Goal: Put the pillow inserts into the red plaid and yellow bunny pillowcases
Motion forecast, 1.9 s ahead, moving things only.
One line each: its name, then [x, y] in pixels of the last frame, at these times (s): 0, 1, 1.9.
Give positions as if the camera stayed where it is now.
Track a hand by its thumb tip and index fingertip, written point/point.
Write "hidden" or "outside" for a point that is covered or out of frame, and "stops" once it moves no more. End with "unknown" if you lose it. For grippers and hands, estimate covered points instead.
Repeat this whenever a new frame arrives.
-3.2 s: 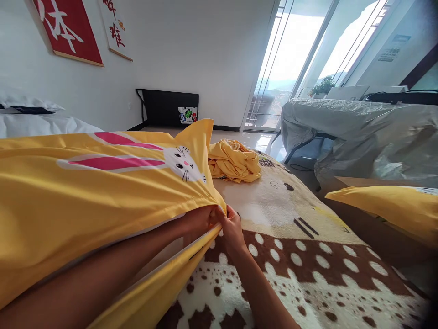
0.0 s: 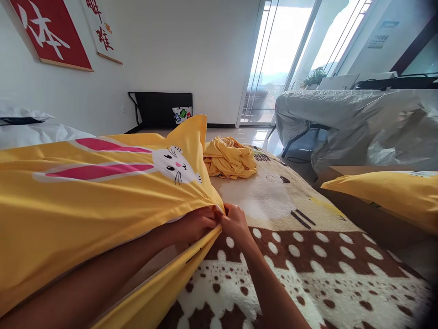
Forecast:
white pillow insert: [151, 267] [123, 250] hidden
left hand: [219, 227]/[221, 238] [214, 217]/[215, 222] unknown

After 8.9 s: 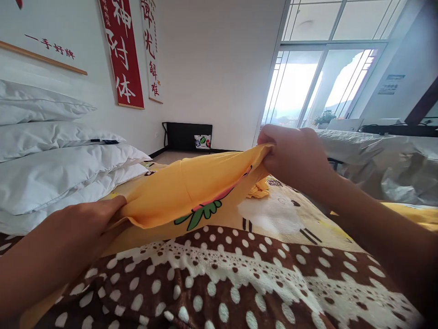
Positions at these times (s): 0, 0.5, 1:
yellow bunny pillowcase: [192, 192] [190, 194] [190, 106]
left hand: [129, 217]/[128, 215] [133, 158]/[134, 166] [77, 31]/[84, 47]
right hand: [267, 154]/[260, 152] [253, 166]/[248, 166] [292, 103]/[287, 103]

